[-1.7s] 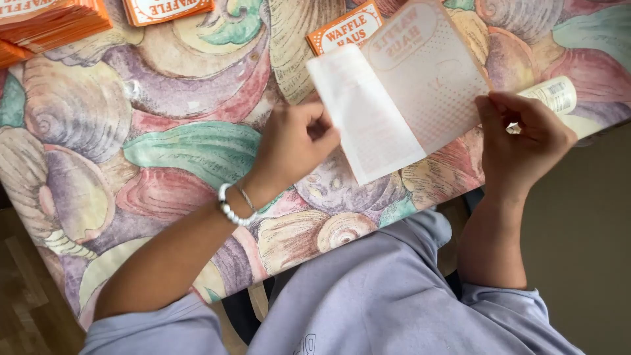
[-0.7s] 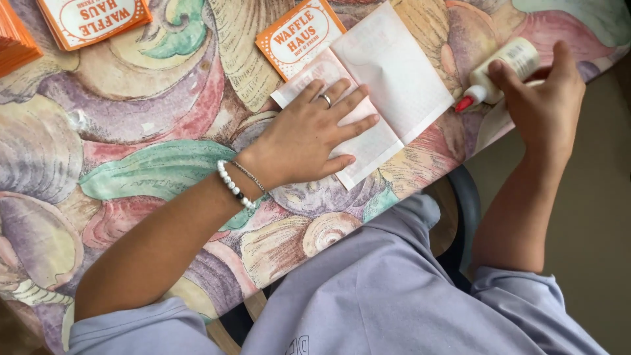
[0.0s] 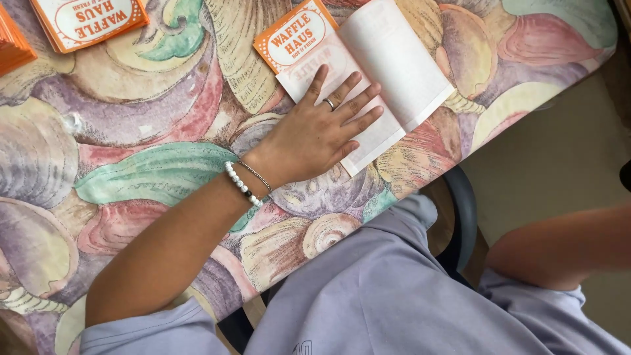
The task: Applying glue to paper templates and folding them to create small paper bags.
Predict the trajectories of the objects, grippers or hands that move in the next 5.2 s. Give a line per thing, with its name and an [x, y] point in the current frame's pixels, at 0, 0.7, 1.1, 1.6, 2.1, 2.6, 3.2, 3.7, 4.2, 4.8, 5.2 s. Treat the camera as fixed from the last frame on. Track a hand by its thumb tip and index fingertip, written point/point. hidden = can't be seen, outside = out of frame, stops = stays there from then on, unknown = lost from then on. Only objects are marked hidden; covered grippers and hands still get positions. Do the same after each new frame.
white glue bottle with red tip: [465, 102] [422, 147] [404, 161] [416, 156] [415, 160] [414, 162] [409, 165] [413, 163] [434, 147] [463, 123] [451, 134]
left hand: [360, 146]/[382, 111] [356, 159]/[376, 113] stops
right hand: [623, 111]/[604, 96] [390, 151]/[410, 132] [373, 162]/[392, 151] [387, 150]/[403, 139] [384, 155]/[399, 150] [386, 159]/[422, 155] [383, 157]/[396, 151] [387, 153]/[399, 149] [415, 141]/[476, 146] [446, 111]/[499, 126] [433, 125]/[493, 131]

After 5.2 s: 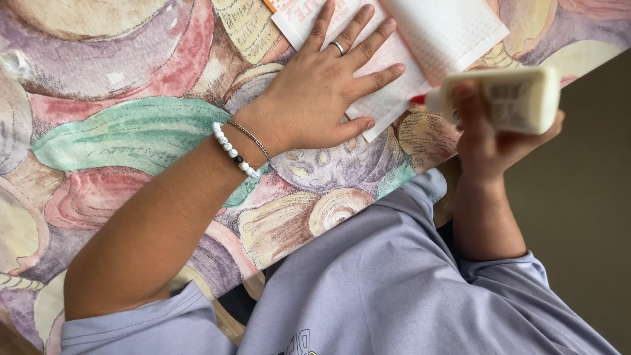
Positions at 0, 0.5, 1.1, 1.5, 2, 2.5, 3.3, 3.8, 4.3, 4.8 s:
orange and white paper bag template: [391, 35] [392, 36] [391, 35] [390, 36] [389, 36] [389, 38] [389, 37] [391, 37] [373, 41] [412, 15]
white glue bottle with red tip: [496, 100] [501, 100] [487, 91] [558, 90] [556, 83] [497, 89] [488, 102] [517, 83] [595, 52] outside
left hand: [374, 122]/[403, 68] [374, 122]/[403, 68] [375, 123]/[403, 67] [374, 121]/[403, 65] [374, 121]/[403, 65] [375, 124]/[404, 66] [375, 124]/[402, 66] [376, 123]/[406, 64] [379, 114]/[415, 60] [459, 77]/[479, 15]
right hand: [467, 88]/[544, 98] [467, 88]/[544, 103] [450, 117]/[480, 71] [551, 82]/[582, 64] [546, 73]/[611, 61] [470, 87]/[540, 90] [465, 99]/[530, 106] [492, 75]/[554, 87] outside/[576, 39] outside/[613, 48]

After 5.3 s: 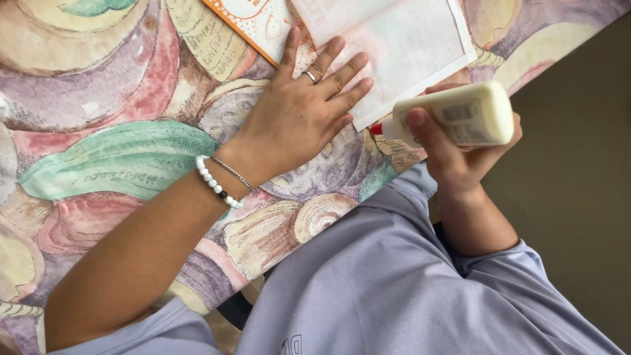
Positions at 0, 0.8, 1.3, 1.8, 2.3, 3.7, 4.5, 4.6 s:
white glue bottle with red tip: [451, 116] [438, 115] [442, 116] [460, 108] [525, 81] [486, 91] [489, 78] [490, 79]
left hand: [357, 117]/[372, 83] [358, 115]/[371, 79] [358, 116]/[370, 80] [360, 113]/[370, 81] [368, 115]/[372, 79] [364, 112]/[371, 79] [423, 94]/[397, 109] [427, 90]/[393, 110]
right hand: [412, 116]/[492, 114] [405, 109]/[479, 113] [409, 107]/[485, 113] [429, 94]/[503, 108] [489, 84]/[528, 55] [456, 86]/[525, 88] [497, 76]/[458, 76] [494, 77]/[455, 75]

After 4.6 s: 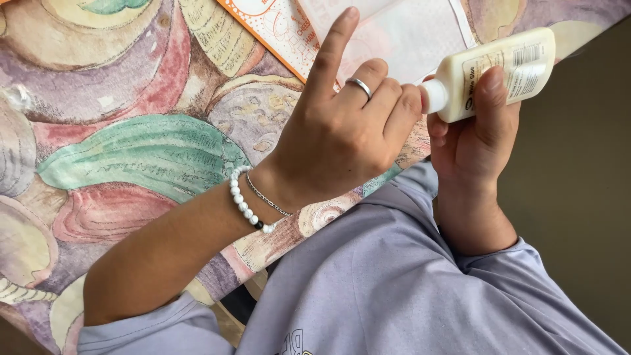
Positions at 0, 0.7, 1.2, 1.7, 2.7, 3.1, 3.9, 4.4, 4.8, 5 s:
orange and white paper bag template: [386, 22] [386, 22] [380, 22] [385, 28] [384, 27] [384, 29] [383, 27] [382, 27] [385, 39] [389, 46]
white glue bottle with red tip: [492, 74] [491, 131] [543, 72] [470, 92] [515, 75] [477, 96] [556, 56] [597, 34] [579, 32] [578, 22]
left hand: [427, 83]/[394, 104] [438, 152]/[396, 131] [370, 90]/[389, 74] [370, 104]/[383, 84] [369, 103]/[384, 82] [369, 105]/[384, 84] [367, 105]/[383, 82] [366, 106]/[383, 84] [377, 39]/[365, 3] unknown
right hand: [495, 72]/[458, 71] [483, 163]/[510, 128] [524, 66]/[554, 46] [439, 97]/[508, 95] [485, 70]/[549, 88] [447, 97]/[512, 104] [525, 48]/[582, 61] [593, 21]/[600, 35] [603, 12]/[582, 20] [607, 5]/[577, 12]

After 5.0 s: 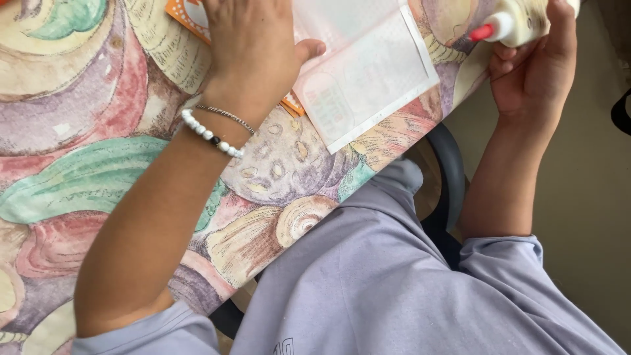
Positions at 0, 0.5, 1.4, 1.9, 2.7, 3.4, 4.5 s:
orange and white paper bag template: [347, 53] [358, 70] [351, 77] [353, 73] [387, 103] [379, 110] [395, 83]
white glue bottle with red tip: [527, 17] [522, 3] [444, 48] outside outside stops
right hand: [551, 0]/[526, 7] [547, 8]/outside [464, 47]/[442, 47] outside [534, 34]/outside [443, 113]/[472, 67] [423, 56]/outside

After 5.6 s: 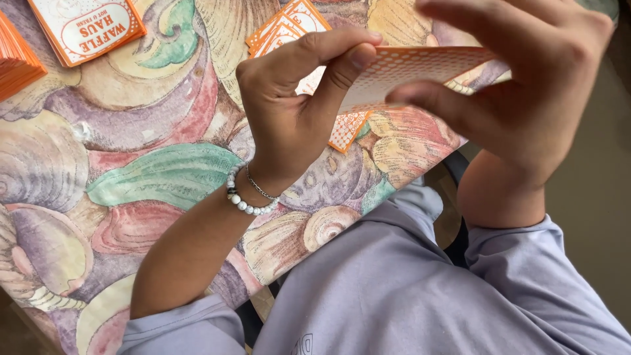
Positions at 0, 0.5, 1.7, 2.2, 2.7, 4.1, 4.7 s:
orange and white paper bag template: [409, 74] [393, 44] [421, 83] [431, 140] [424, 130] [446, 145] [584, 30]
left hand: [366, 49]/[371, 39] outside/[271, 17] [349, 31]/[354, 34] [363, 158]/[364, 132] [375, 200]/[380, 157] [416, 212]/[421, 167] [316, 137]/[293, 84]
right hand: [387, 108]/[422, 15] [433, 81]/outside [511, 56]/[593, 5] [453, 86]/[460, 61] [380, 137]/[372, 121] [467, 171]/[510, 128] [564, 29]/[576, 26]

